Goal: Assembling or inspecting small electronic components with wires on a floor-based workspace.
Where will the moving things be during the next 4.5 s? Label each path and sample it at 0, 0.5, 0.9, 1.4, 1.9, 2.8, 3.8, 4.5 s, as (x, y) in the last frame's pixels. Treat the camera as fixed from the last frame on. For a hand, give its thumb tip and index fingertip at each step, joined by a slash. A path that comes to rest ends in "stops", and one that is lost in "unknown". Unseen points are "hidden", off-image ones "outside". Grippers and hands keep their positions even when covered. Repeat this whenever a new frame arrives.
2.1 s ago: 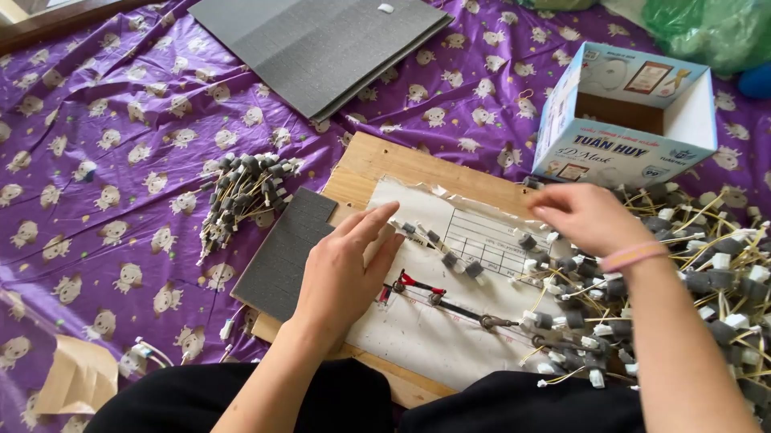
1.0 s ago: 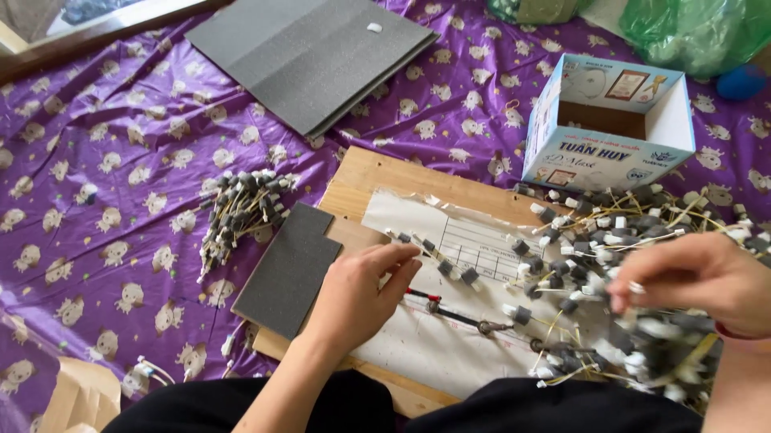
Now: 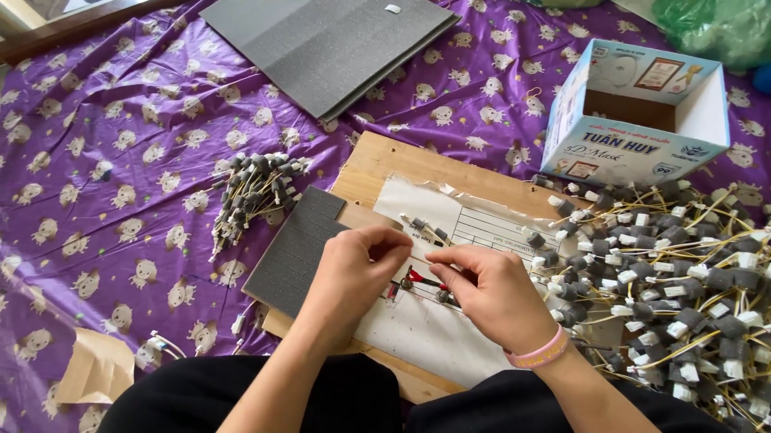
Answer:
thin wire with white connectors and foam sleeve: (443, 269) (438, 288) stops
gray adhesive foam strip: hidden hidden (341, 226) (333, 225) (378, 218) (425, 289) stops
left hand: (410, 250)/(414, 242) (382, 253)/(397, 251) (354, 237)/(339, 224) (324, 238)/(335, 226) (367, 198)/(389, 216) (421, 289)/(421, 309) (419, 291)/(423, 310) (426, 283)/(421, 308)
right hand: (436, 268)/(422, 262) (433, 286)/(420, 275) (432, 291)/(428, 290) (433, 290)/(430, 289) (434, 290)/(429, 286) (438, 290)/(425, 285) (438, 289)/(433, 298) (441, 296)/(430, 293)

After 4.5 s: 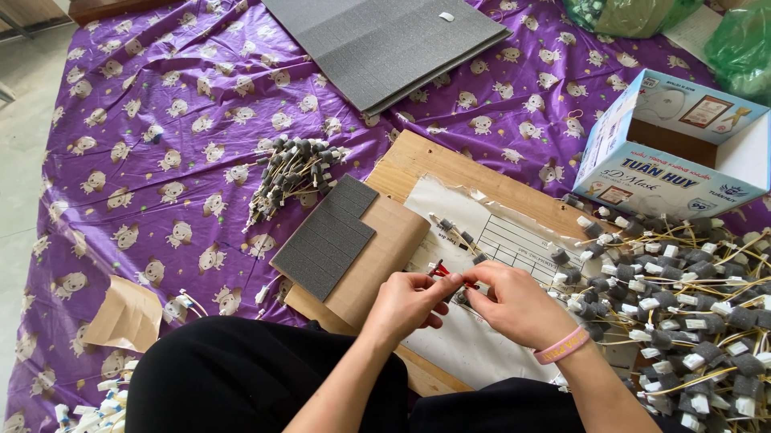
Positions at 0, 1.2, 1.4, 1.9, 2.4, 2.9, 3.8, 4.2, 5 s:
thin wire with white connectors and foam sleeve: (470, 285) (485, 271) (484, 273) (490, 276) (497, 263) (498, 265) (491, 260) (490, 262) (503, 263)
gray adhesive foam strip: (454, 286) (458, 253) (459, 255) (469, 256) (480, 254) (484, 262) (475, 254) (475, 256) (490, 260)
left hand: (461, 276)/(450, 300) (462, 241)/(464, 249) (461, 239)/(463, 247) (474, 251)/(473, 253) (473, 269)/(481, 249) (479, 262)/(488, 253) (464, 240)/(474, 237) (451, 212)/(472, 233) (485, 280)/(495, 231)
right hand: (470, 292)/(459, 289) (483, 277)/(475, 263) (482, 280)/(481, 271) (480, 282)/(481, 283) (483, 276)/(478, 277) (492, 271)/(489, 268) (489, 268)/(488, 269) (487, 266)/(486, 269) (497, 268)/(497, 273)

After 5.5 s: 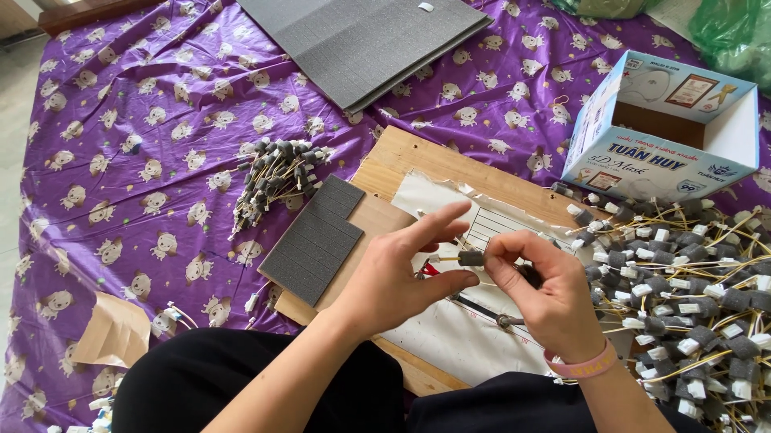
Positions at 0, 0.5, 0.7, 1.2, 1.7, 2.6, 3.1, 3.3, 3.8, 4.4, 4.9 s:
thin wire with white connectors and foam sleeve: (484, 261) (483, 264) (487, 252) (472, 238) stops
gray adhesive foam strip: (471, 259) (467, 251) (465, 249) (457, 233) stops
thin wire with white connectors and foam sleeve: hidden hidden (498, 285) (495, 285) (493, 285) (470, 281) (461, 284) stops
gray adhesive foam strip: hidden hidden hidden hidden hidden (349, 221) (343, 226) (350, 219) (404, 235) (466, 295) (449, 291)
left hand: (473, 284)/(467, 204) (473, 275)/(481, 261) (464, 254)/(475, 249) (438, 224)/(435, 193) (346, 201)/(352, 191) (342, 230)/(346, 224) (325, 234)/(349, 230) (340, 218)/(357, 218) (408, 233)/(417, 207) (476, 307)/(437, 292) (445, 300)/(445, 312)
right hand: (490, 260)/(488, 264) (480, 268)/(478, 261) (489, 255)/(482, 251) (474, 245)/(466, 231) (488, 289)/(489, 291) (458, 280)/(455, 281) (453, 288)/(441, 273) (460, 287)/(443, 272) (457, 287)/(438, 270) (453, 284)/(445, 245) (456, 283)/(444, 252)

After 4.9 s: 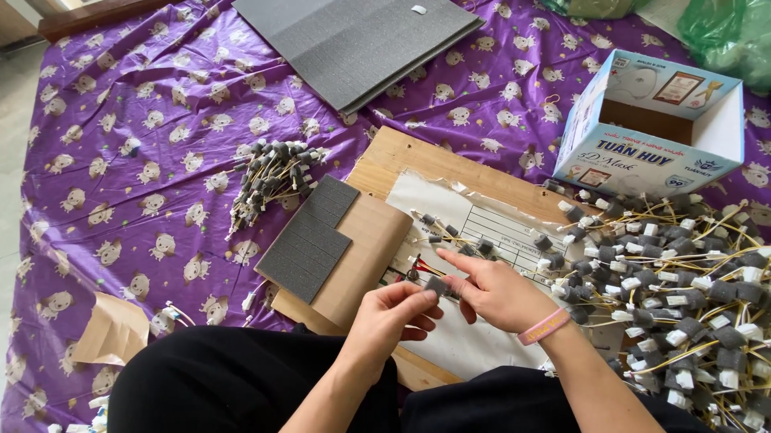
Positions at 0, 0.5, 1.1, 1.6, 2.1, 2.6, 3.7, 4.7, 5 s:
thin wire with white connectors and foam sleeve: (455, 283) (450, 279) (450, 278) (445, 279) (438, 262) (441, 264) (433, 268) (439, 270) (444, 271)
gray adhesive foam strip: (438, 286) (433, 281) (432, 281) (432, 281) (431, 249) (433, 273) (428, 271) (435, 279) (443, 259)
left hand: (434, 295)/(434, 307) (434, 280)/(432, 301) (435, 273)/(434, 297) (448, 283)/(434, 335) (391, 224)/(423, 253) (432, 271)/(430, 255) (397, 234)/(431, 235) (441, 284)/(443, 230) (446, 285)/(445, 277)
right hand: (445, 279)/(434, 249) (445, 282)/(433, 259) (446, 282)/(432, 261) (450, 286)/(445, 282) (449, 274)/(447, 272) (451, 274)/(448, 275) (445, 273)/(444, 275) (451, 281)/(449, 284) (449, 283)/(451, 283)

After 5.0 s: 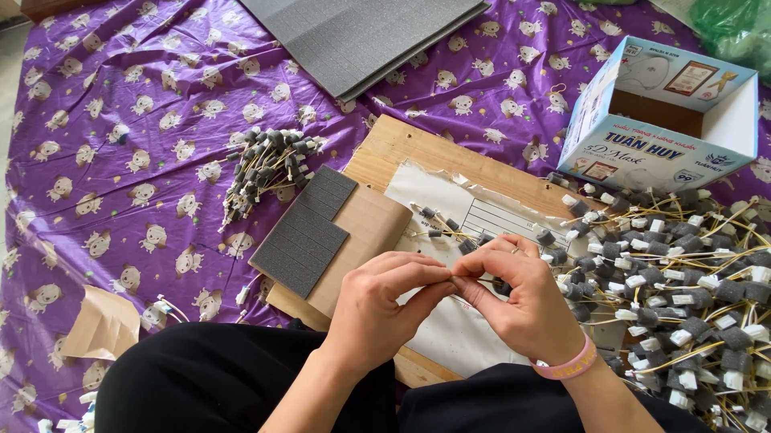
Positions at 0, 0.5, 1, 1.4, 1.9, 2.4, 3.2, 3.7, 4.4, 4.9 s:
thin wire with white connectors and foam sleeve: (460, 280) (471, 239) stops
gray adhesive foam strip: (448, 257) (454, 233) hidden hidden hidden hidden hidden hidden hidden hidden
thin wire with white connectors and foam sleeve: hidden hidden (567, 280) (575, 280) (560, 269) (520, 238) (445, 250) (445, 277) stops
left hand: (453, 285)/(452, 278) (423, 254)/(418, 221) (410, 247)/(415, 223) (397, 243)/(407, 228) (443, 271)/(451, 260) (451, 276)/(463, 275) (412, 241)/(413, 239) (393, 235)/(398, 239) (331, 235)/(327, 225) (314, 224)/(324, 215)
right hand: (455, 282)/(458, 283) (484, 230)/(469, 221) (575, 274)/(559, 277) (575, 284)/(571, 282) (549, 273)/(538, 275) (578, 216)/(568, 203) (437, 263)/(424, 244) (437, 272)/(433, 261) (444, 275)/(434, 263) (447, 276)/(436, 263)

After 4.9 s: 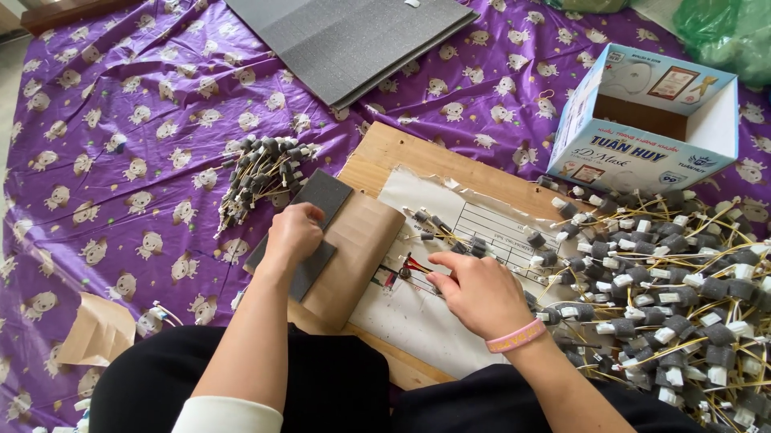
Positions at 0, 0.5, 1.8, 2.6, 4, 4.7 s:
gray adhesive foam strip: (320, 225) (393, 238) (457, 313) (426, 290) (424, 282) (426, 279)
left hand: (311, 228)/(321, 218) (392, 222)/(405, 227) (446, 304)/(447, 313) (426, 282)/(417, 299) (427, 272)/(412, 291) (446, 309)/(436, 351)
right hand: (442, 275)/(431, 263) (442, 277)/(428, 267) (438, 278)/(433, 261) (438, 281)/(429, 276) (438, 282)/(426, 282) (443, 274)/(447, 287)

